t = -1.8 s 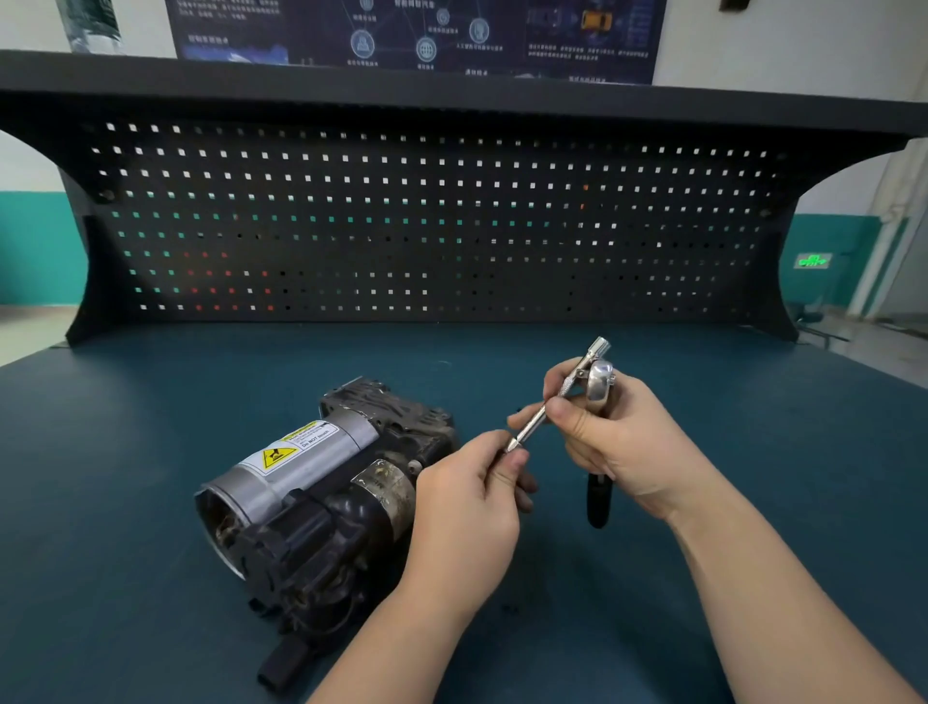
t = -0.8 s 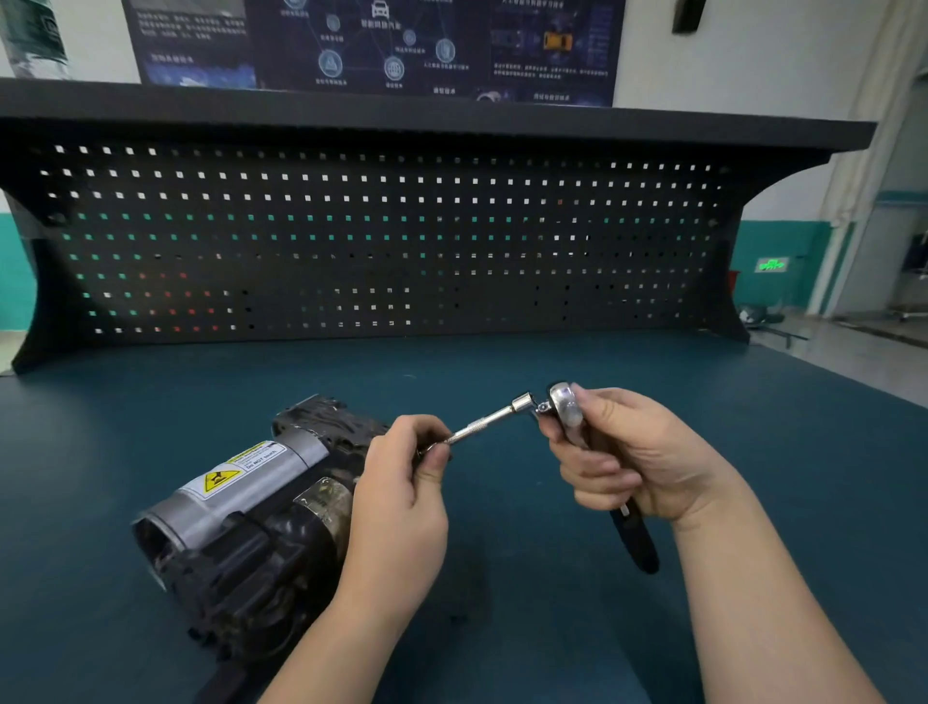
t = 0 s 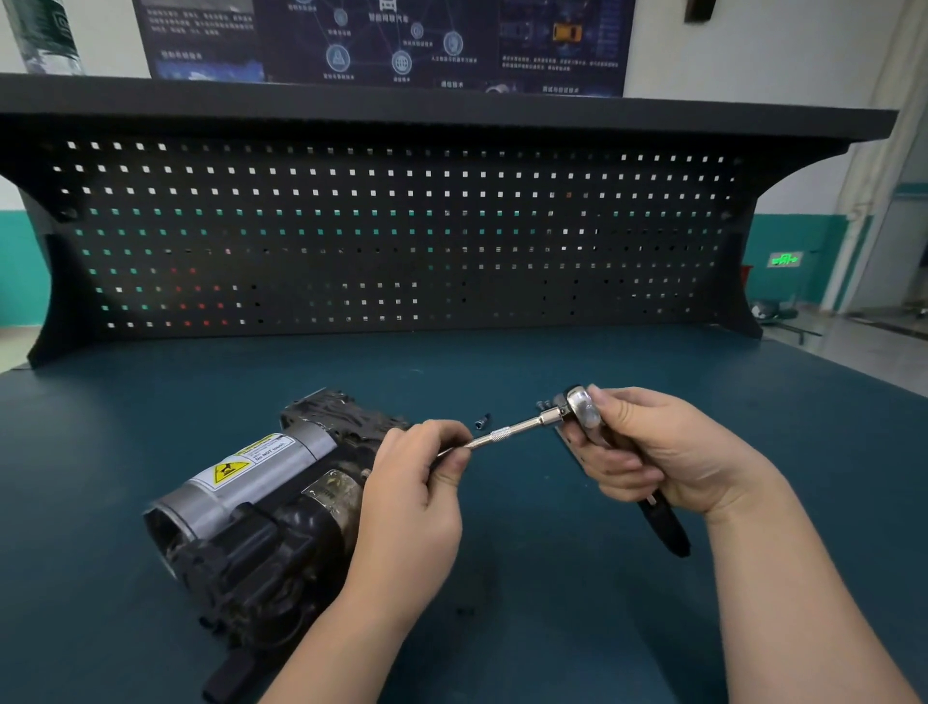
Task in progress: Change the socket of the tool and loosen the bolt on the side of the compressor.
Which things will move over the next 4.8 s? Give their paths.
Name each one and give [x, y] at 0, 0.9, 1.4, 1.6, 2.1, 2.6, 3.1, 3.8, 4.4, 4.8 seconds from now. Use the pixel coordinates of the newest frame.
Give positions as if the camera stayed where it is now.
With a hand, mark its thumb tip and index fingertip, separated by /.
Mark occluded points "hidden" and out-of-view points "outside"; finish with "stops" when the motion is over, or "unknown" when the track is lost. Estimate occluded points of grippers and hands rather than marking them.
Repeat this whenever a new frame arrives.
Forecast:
ratchet wrench with black handle: [624, 464] [643, 515] [359, 698] outside outside outside outside outside outside outside
chrome extension bar: [510, 430] [533, 425] [286, 593] [263, 600] [272, 615] [302, 597] [295, 599] [227, 614] [239, 604] [241, 595]
chrome socket with silver bit: hidden hidden [279, 527] [261, 533] [276, 535] [300, 539] [292, 550] [273, 568] [249, 563] [253, 558]
left hand: [459, 442]/[478, 451] [476, 443]/[499, 424] [161, 446]/[234, 439] [218, 492]/[262, 515] [216, 604]/[249, 602] [333, 575]/[334, 619] [334, 584]/[297, 645] [194, 620]/[272, 662] [274, 603]/[256, 649] [268, 603]/[243, 648]
right hand: [576, 383]/[575, 440] [615, 401]/[582, 495] outside/[352, 612] outside/[340, 621] outside outside outside outside outside outside

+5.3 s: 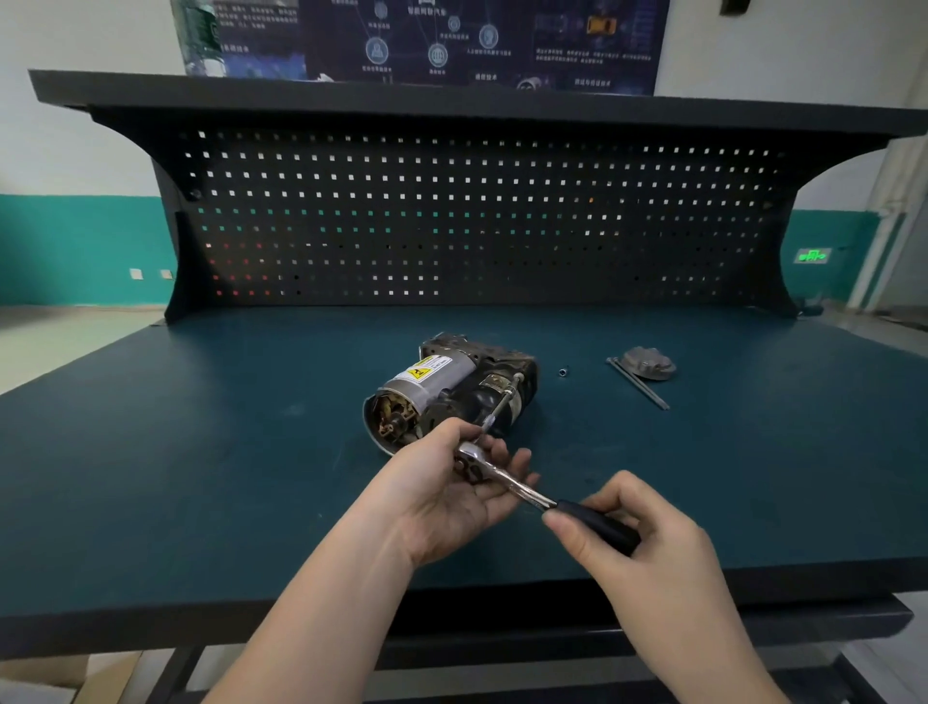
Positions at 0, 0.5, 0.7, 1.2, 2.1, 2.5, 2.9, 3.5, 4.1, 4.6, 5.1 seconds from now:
ratchet wrench with black handle: [548, 504] [583, 468] [571, 464] [542, 419] [570, 392] [584, 471] [633, 431] [624, 429] [629, 437] [646, 402] [656, 418]
chrome extension bar: [494, 414] [505, 411] hidden hidden hidden hidden hidden hidden [559, 417] [563, 418] [567, 419]
chrome socket with silver bit: [513, 386] [516, 383] hidden hidden hidden hidden hidden hidden [518, 356] [531, 351] [528, 358]
black and silver compressor: [450, 395] [450, 395] [450, 395] [450, 395] [450, 394] [449, 391] [464, 388] [472, 385] stops
left hand: [493, 431]/[500, 444] [508, 434]/[527, 427] [492, 437]/[509, 399] [481, 438]/[474, 398] [494, 431]/[528, 407] [499, 420]/[510, 413] [539, 410]/[547, 401] [557, 393]/[566, 398] [527, 406]/[547, 405] [522, 411]/[540, 392] [556, 409]/[557, 404]
right hand: [543, 526]/[576, 529] [595, 435]/[592, 461] [598, 436]/[583, 461] [522, 373]/[550, 409] [568, 350]/[590, 367] [615, 462]/[602, 476] [641, 400]/[642, 430] [634, 406]/[638, 424] [640, 414]/[638, 438] [673, 365]/[678, 380] [688, 377]/[694, 385]

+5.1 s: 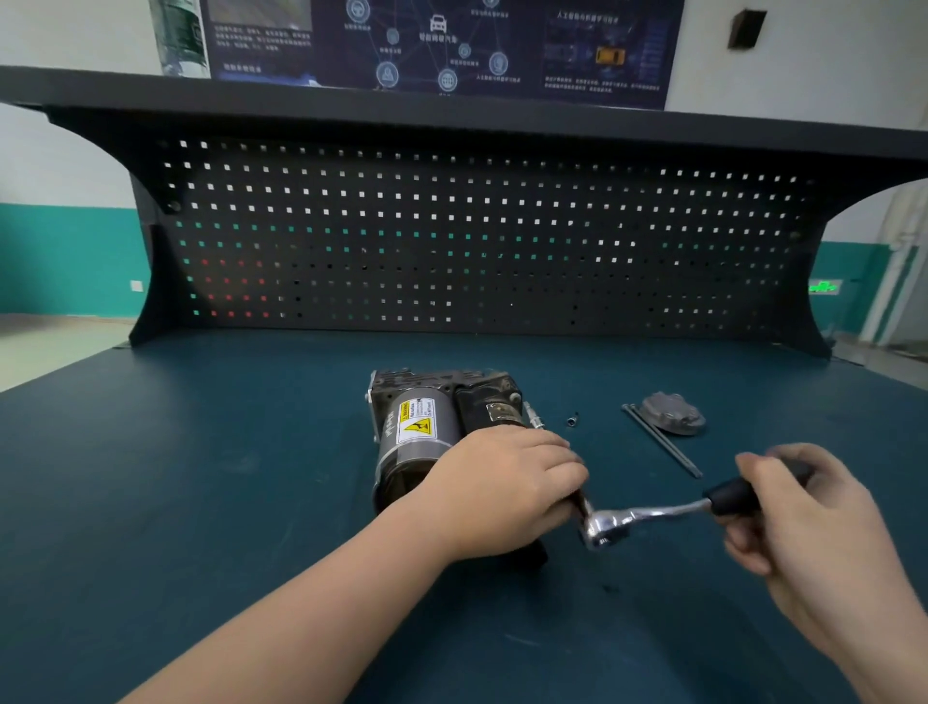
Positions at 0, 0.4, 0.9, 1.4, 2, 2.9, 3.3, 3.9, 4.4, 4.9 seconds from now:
ratchet wrench with black handle: [699, 507] [754, 486] [702, 485] [763, 463] [811, 423] hidden hidden hidden hidden hidden
chrome extension bar: [581, 502] [690, 519] [646, 464] [661, 448] [750, 348] [661, 340] [557, 344] [550, 392] [546, 395] [542, 400]
chrome socket with silver bit: [532, 415] [544, 420] [562, 426] [584, 435] [711, 293] [665, 287] [532, 300] [528, 372] [524, 377] [522, 386]
chrome socket with dark bit: [571, 420] [571, 420] [571, 420] [571, 420] [578, 403] [595, 366] [540, 374] [524, 410] stops
left hand: [567, 490]/[568, 480] [607, 495]/[622, 489] [568, 451]/[578, 440] [553, 430]/[577, 432] [585, 382]/[587, 392] [591, 361]/[590, 364] [544, 366]/[541, 380] [480, 380]/[507, 382] stops
right hand: [742, 454]/[752, 467] [717, 414]/[721, 434] [676, 466]/[648, 489] [691, 457]/[697, 479] [763, 369]/[761, 405] [581, 391]/[600, 374] [534, 377]/[538, 388] [523, 407]/[542, 426] [522, 404]/[544, 432] [522, 405]/[538, 434]

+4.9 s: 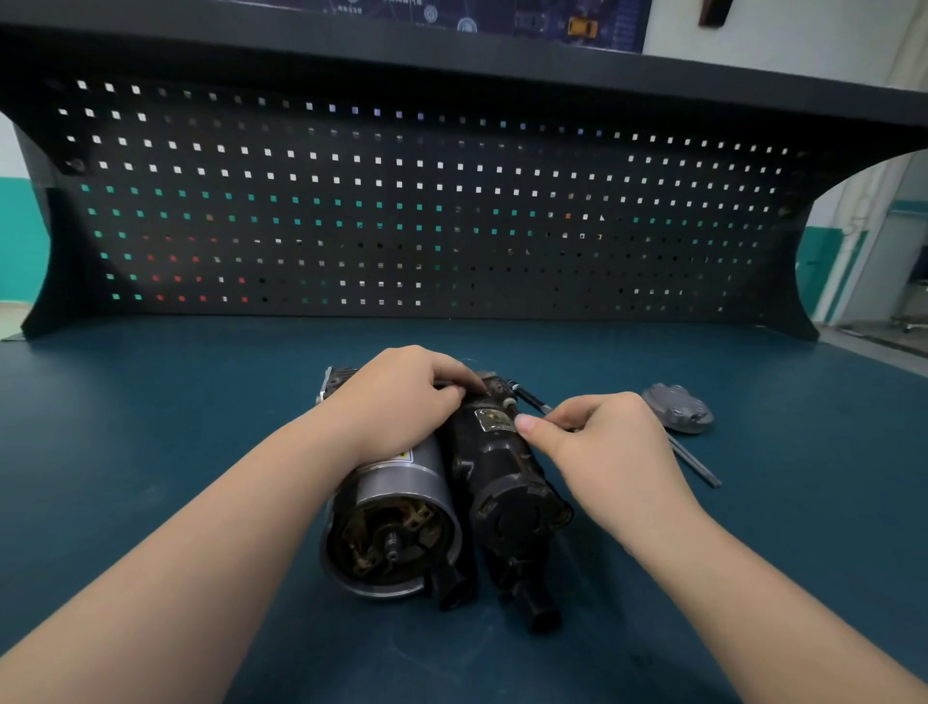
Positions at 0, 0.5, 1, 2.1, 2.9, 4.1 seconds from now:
ratchet wrench with black handle: hidden hidden hidden [754, 489] [684, 441] [664, 464]
chrome extension bar: [539, 405] [538, 400] [542, 398] [656, 371] [548, 363] [548, 396]
chrome socket with silver bit: [513, 388] [515, 377] [521, 370] [648, 300] [482, 298] [469, 345]
chrome socket with dark bit: [515, 414] [511, 406] [512, 409] [533, 366] hidden [454, 327]
left hand: [458, 380]/[494, 383] [452, 388]/[495, 387] [451, 390]/[498, 391] [562, 283]/[597, 308] [444, 296]/[477, 309] [433, 307]/[472, 310]
right hand: [514, 411]/[535, 449] [504, 404]/[534, 441] [511, 409]/[534, 440] [670, 388]/[666, 367] [560, 367]/[555, 388] [564, 408]/[544, 418]

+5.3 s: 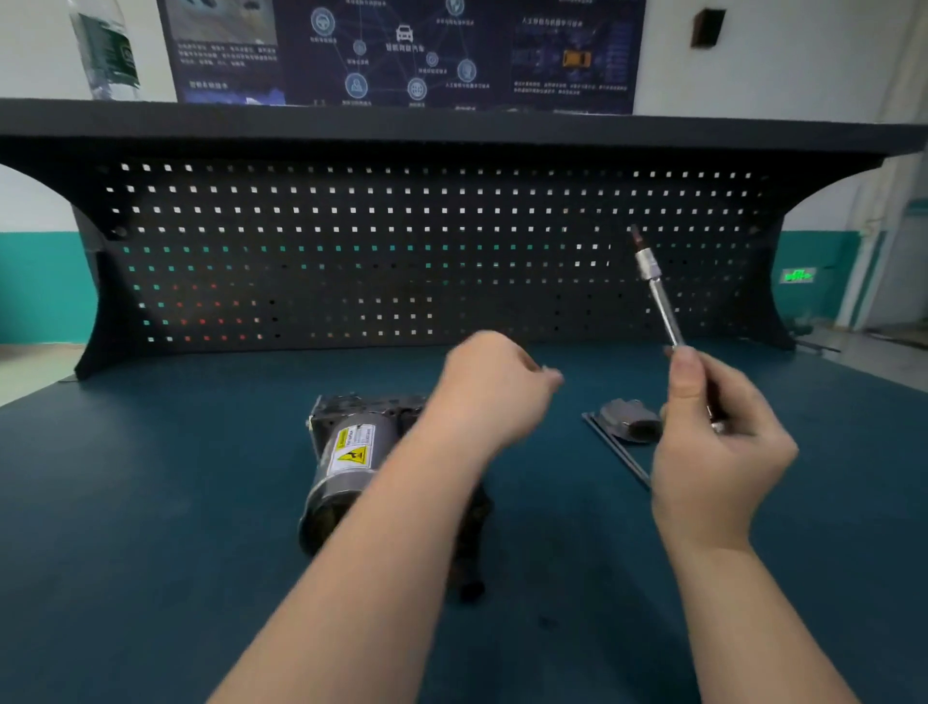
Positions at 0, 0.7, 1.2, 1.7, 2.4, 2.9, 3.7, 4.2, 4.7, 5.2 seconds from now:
ratchet wrench with black handle: [719, 428] [653, 496] [609, 541] [629, 502] [628, 501] [621, 504] [603, 438] [611, 447] [608, 485] [604, 517]
chrome extension bar: [673, 328] [569, 387] [540, 488] [510, 465] [501, 475] [493, 476] [496, 468] [486, 451] [478, 452] [487, 457]
chrome socket with dark bit: [644, 255] [524, 345] [506, 450] [481, 428] [471, 436] [468, 437] [466, 438] stops
left hand: [550, 365]/[532, 396] [585, 484]/[607, 490] [571, 496]/[594, 504] [533, 477]/[538, 478] [531, 494]/[527, 494] [517, 493]/[525, 490] [517, 465]/[545, 453] [510, 457]/[536, 466] [511, 463]/[526, 469] [517, 466]/[540, 474]
right hand: [684, 351]/[682, 354] [586, 421]/[569, 390] [564, 593]/[589, 515] [668, 451]/[678, 482] [647, 452]/[673, 491] [641, 443]/[659, 493] [600, 364]/[627, 397] [628, 384]/[642, 420] [629, 444]/[637, 471] [623, 487]/[629, 506]

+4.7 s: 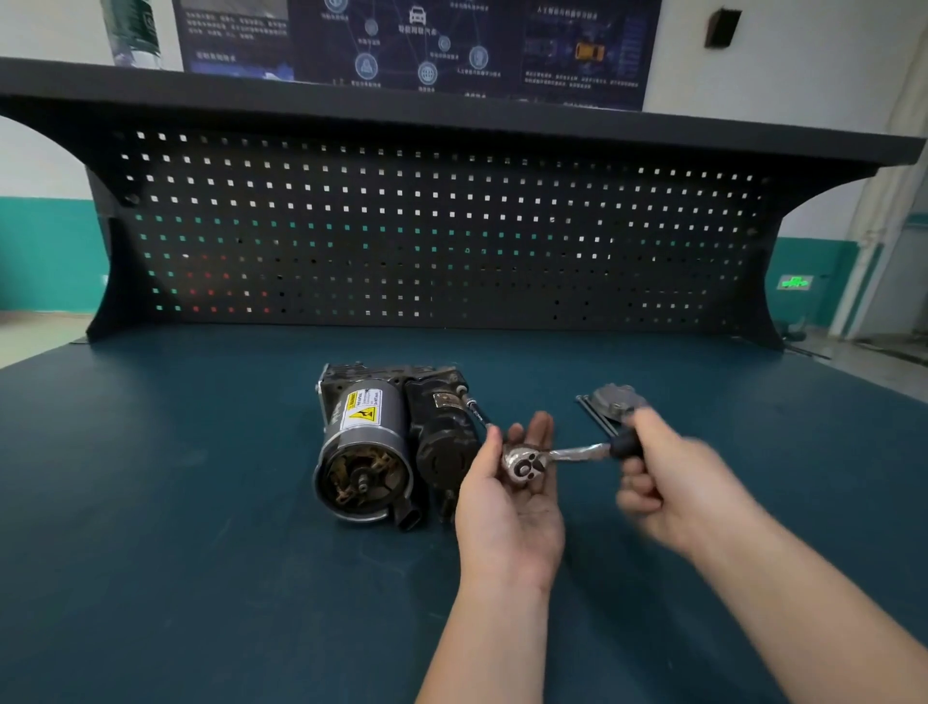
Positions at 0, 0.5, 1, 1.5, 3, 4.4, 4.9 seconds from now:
ratchet wrench with black handle: [597, 451] [593, 481] [595, 434] [596, 427] [584, 461] [574, 410] [578, 418]
left hand: [510, 427]/[524, 432] [516, 430]/[536, 437] [528, 446]/[534, 469] [523, 433]/[540, 458] [514, 437]/[525, 454] [509, 427]/[534, 457] [506, 427]/[529, 456]
right hand: [619, 416]/[624, 439] [611, 455]/[615, 471] [605, 378]/[611, 415] [614, 373]/[614, 410] [602, 433]/[597, 455] [587, 350]/[595, 388] [598, 364]/[600, 401]

